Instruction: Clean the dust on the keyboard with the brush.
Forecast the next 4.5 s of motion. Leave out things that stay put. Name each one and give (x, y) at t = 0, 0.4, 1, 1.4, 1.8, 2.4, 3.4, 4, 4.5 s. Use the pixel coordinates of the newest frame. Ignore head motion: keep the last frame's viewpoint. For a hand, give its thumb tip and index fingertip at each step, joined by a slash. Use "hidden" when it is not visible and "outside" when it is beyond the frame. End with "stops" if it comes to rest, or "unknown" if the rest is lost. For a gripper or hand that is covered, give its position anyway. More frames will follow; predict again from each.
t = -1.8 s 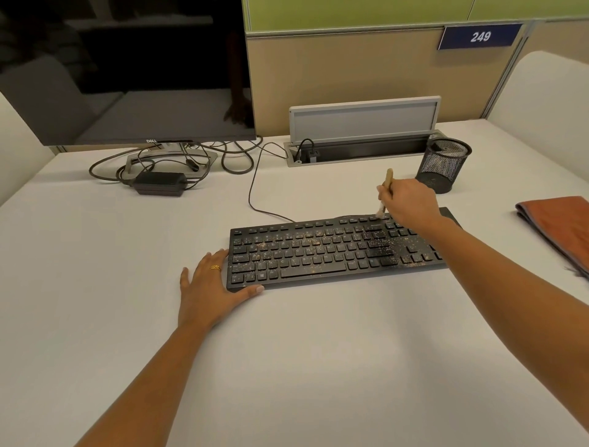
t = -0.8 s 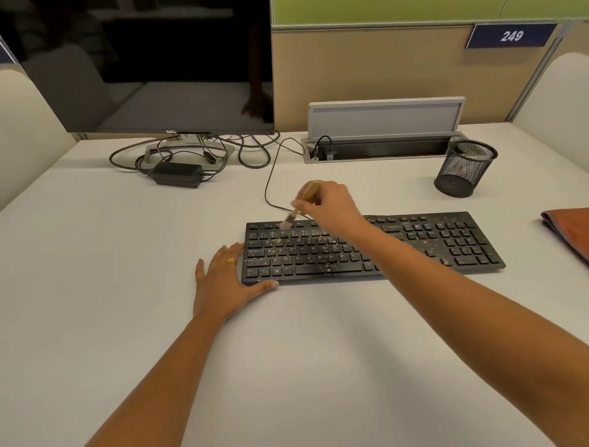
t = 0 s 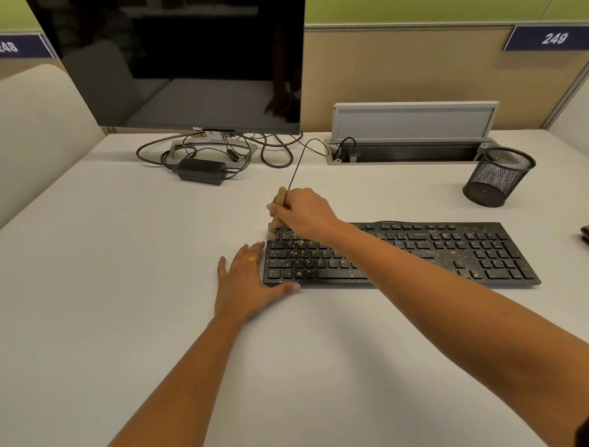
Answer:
small wooden-handled brush: (277, 212) (273, 213) (286, 213) (284, 214) (278, 204) (278, 214) (287, 214) (292, 206) (287, 211)
right hand: (269, 201)/(276, 214) (263, 198)/(272, 210) (274, 195)/(288, 209) (280, 194)/(286, 210) (273, 191)/(278, 207) (271, 199)/(278, 218) (278, 199)/(289, 215) (287, 189)/(292, 207) (277, 195)/(283, 214)

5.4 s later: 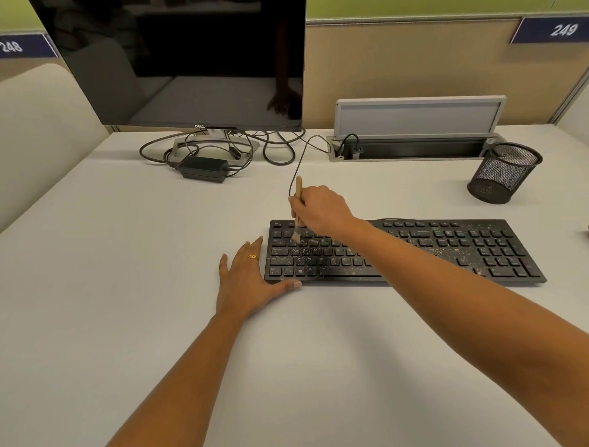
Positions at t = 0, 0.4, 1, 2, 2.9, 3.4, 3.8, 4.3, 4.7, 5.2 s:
small wooden-handled brush: (297, 209) (293, 209) (304, 210) (305, 212) (317, 206) (309, 206) (321, 206) (318, 202) (318, 211) (329, 207)
right hand: (290, 192)/(295, 211) (283, 195)/(290, 215) (297, 194)/(304, 212) (293, 202)/(307, 219) (309, 193)/(315, 213) (300, 194)/(302, 216) (308, 192)/(319, 212) (311, 188)/(315, 209) (309, 201)/(316, 220) (321, 196)/(327, 219)

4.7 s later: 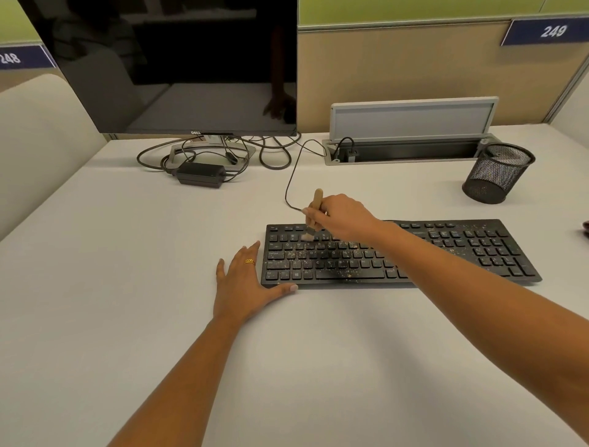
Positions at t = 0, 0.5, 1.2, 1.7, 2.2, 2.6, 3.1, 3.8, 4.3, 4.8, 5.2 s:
small wooden-handled brush: (313, 215) (324, 210) (320, 213) (323, 209) (326, 214) (332, 211) (333, 211) (333, 208) (331, 206) (341, 214) (343, 213)
right hand: (303, 205)/(311, 224) (315, 200)/(322, 223) (310, 201)/(319, 223) (314, 194)/(320, 216) (316, 205)/(327, 224) (322, 199)/(331, 220) (325, 193)/(331, 212) (323, 195)/(332, 214) (321, 194)/(331, 213) (327, 204)/(342, 221) (332, 203)/(346, 222)

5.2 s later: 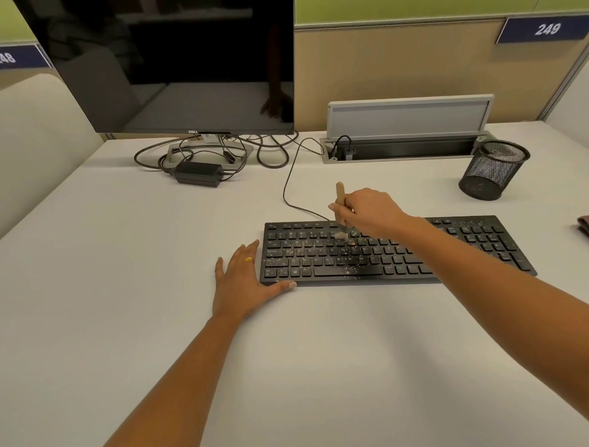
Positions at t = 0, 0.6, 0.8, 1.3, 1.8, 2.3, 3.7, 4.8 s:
small wooden-handled brush: (341, 210) (341, 200) (340, 208) (341, 207) (349, 205) (356, 205) (351, 201) (360, 212)
right hand: (329, 201)/(343, 219) (333, 185)/(339, 204) (332, 196)/(339, 214) (331, 195)/(337, 216) (337, 197)/(348, 209) (347, 194)/(352, 210) (343, 191)/(344, 209) (350, 201)/(359, 216)

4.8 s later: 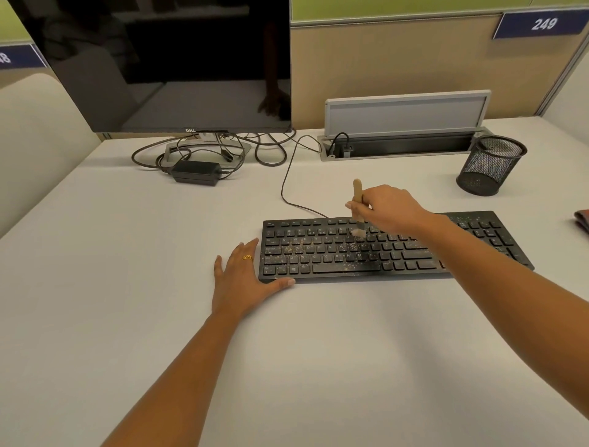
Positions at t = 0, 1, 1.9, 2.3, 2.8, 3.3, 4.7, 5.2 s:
small wooden-handled brush: (358, 208) (361, 207) (369, 208) (367, 209) (358, 205) (360, 206) (363, 208) (371, 206)
right hand: (347, 198)/(357, 213) (347, 183)/(352, 211) (358, 191)/(364, 214) (356, 186)/(358, 214) (349, 188)/(350, 210) (349, 194)/(358, 214) (353, 194)/(361, 218) (364, 192)/(367, 213)

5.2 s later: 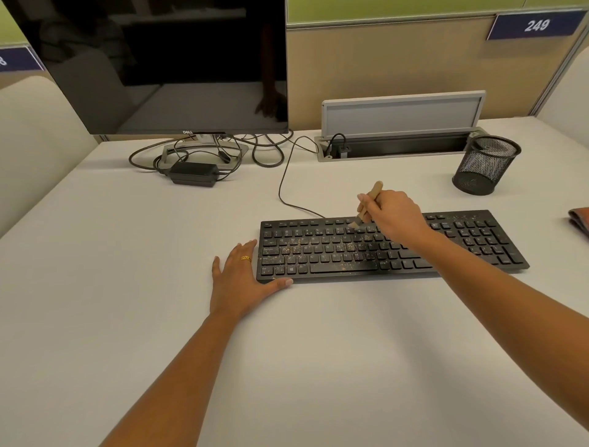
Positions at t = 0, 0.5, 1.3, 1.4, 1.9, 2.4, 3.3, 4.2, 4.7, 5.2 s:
small wooden-handled brush: (367, 206) (367, 203) (372, 204) (372, 208) (373, 201) (373, 203) (377, 200) (383, 199) (376, 201) (375, 205)
right hand: (360, 192)/(363, 213) (359, 188)/(360, 210) (364, 189)/(365, 209) (363, 193)/(366, 216) (367, 187)/(368, 206) (362, 189)/(364, 209) (371, 187)/(372, 207) (376, 183)/(376, 205) (371, 187)/(372, 209) (369, 188)/(372, 207)

